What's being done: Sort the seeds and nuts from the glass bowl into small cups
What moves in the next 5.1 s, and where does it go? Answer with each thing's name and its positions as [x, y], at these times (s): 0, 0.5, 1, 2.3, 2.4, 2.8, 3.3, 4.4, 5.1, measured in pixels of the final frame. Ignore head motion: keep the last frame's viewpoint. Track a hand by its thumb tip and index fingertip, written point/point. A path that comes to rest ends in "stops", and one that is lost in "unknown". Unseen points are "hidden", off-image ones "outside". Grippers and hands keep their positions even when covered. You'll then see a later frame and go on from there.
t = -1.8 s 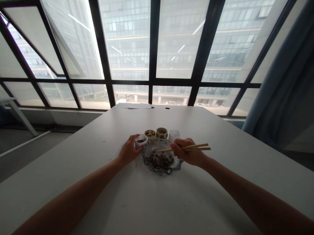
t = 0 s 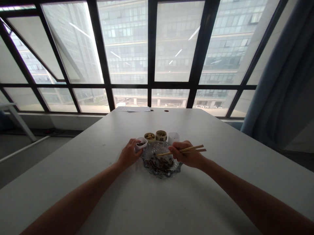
pair of wooden chopsticks: [182, 151] [180, 153] [177, 161] [180, 154] [180, 155] [186, 141] [202, 136] [186, 146] [190, 136]
left hand: [140, 149]/[141, 142] [140, 149]/[141, 143] [140, 149]/[141, 143] [140, 149]/[141, 141] [140, 149]/[141, 141] [140, 149]/[138, 137] stops
right hand: [168, 148]/[176, 158] [168, 149]/[176, 158] [166, 156]/[173, 160] [167, 151]/[176, 158] [167, 152]/[177, 159] [178, 133]/[178, 143] [193, 127]/[193, 136] [174, 142]/[180, 152] [186, 127]/[184, 138]

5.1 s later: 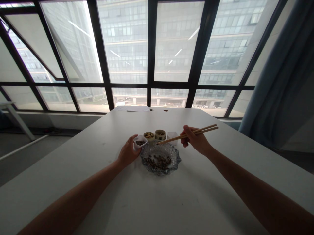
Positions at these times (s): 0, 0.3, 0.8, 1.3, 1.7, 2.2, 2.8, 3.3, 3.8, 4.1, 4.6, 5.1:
pair of wooden chopsticks: [188, 135] [192, 133] [198, 133] [194, 134] [189, 139] [187, 142] [192, 133] [165, 135] [179, 148] [181, 147] stops
small dark seed: [158, 144] [164, 140] [172, 128] [172, 138] hidden hidden hidden hidden hidden hidden [171, 136] [171, 136]
right hand: [184, 126]/[182, 136] [186, 124]/[183, 134] [187, 126]/[190, 135] [183, 127]/[187, 137] [180, 131]/[182, 142] [175, 137]/[179, 147] [185, 123]/[185, 134] [158, 127]/[159, 135] [169, 144]/[171, 150] [172, 141]/[173, 150] [177, 136]/[181, 149] [177, 137]/[179, 149]

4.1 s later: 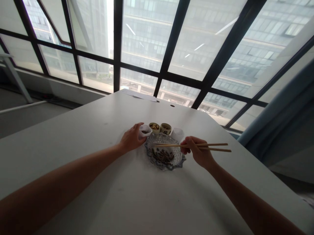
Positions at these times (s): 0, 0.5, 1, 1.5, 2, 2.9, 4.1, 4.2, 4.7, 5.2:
pair of wooden chopsticks: [192, 146] [193, 147] [193, 146] [188, 150] [191, 150] [196, 139] [186, 147] [186, 149] [187, 148] [187, 138]
right hand: [184, 138]/[180, 147] [190, 134]/[188, 148] [190, 135]/[186, 148] [181, 142]/[179, 152] [184, 142]/[180, 151] [196, 130]/[188, 138] [178, 141]/[176, 149] [176, 144]/[175, 149] [178, 141]/[176, 149] [188, 130]/[183, 137]

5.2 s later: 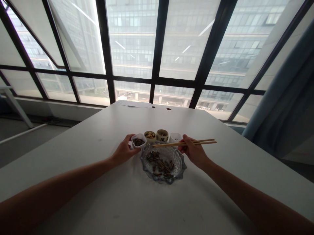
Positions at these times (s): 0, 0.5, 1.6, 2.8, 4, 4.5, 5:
pair of wooden chopsticks: [184, 144] [172, 147] [188, 154] [189, 153] [188, 152] stops
right hand: [183, 135]/[180, 143] [159, 143]/[159, 146] [173, 150]/[182, 161] [176, 148]/[183, 160] [174, 150]/[181, 158] [173, 150]/[182, 160] [173, 152]/[179, 159]

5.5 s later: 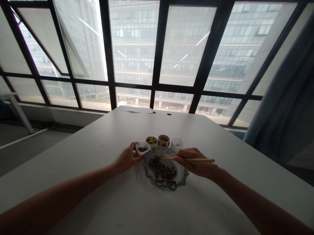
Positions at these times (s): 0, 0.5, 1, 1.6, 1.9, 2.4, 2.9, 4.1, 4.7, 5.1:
pair of wooden chopsticks: [187, 160] [188, 161] [188, 163] [188, 162] [189, 162] [190, 162] [190, 161] [186, 167] [184, 158] [183, 158]
right hand: [174, 158]/[181, 164] [173, 158]/[183, 165] [174, 159]/[182, 167] [174, 159]/[183, 167] [174, 159]/[183, 167] [175, 159]/[186, 167] [178, 156]/[185, 169] [171, 161]/[180, 170] [175, 155]/[182, 165] [175, 154]/[181, 164]

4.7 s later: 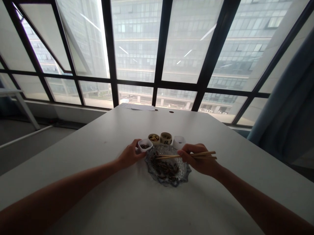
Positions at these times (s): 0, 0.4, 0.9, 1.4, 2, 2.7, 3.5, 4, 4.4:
right hand: [178, 152]/[185, 162] [177, 151]/[183, 161] [178, 158]/[179, 163] [181, 156]/[183, 161] [178, 159]/[183, 165] [179, 160]/[182, 165] [181, 153]/[186, 162] [180, 158]/[184, 164] [179, 159]/[181, 164]

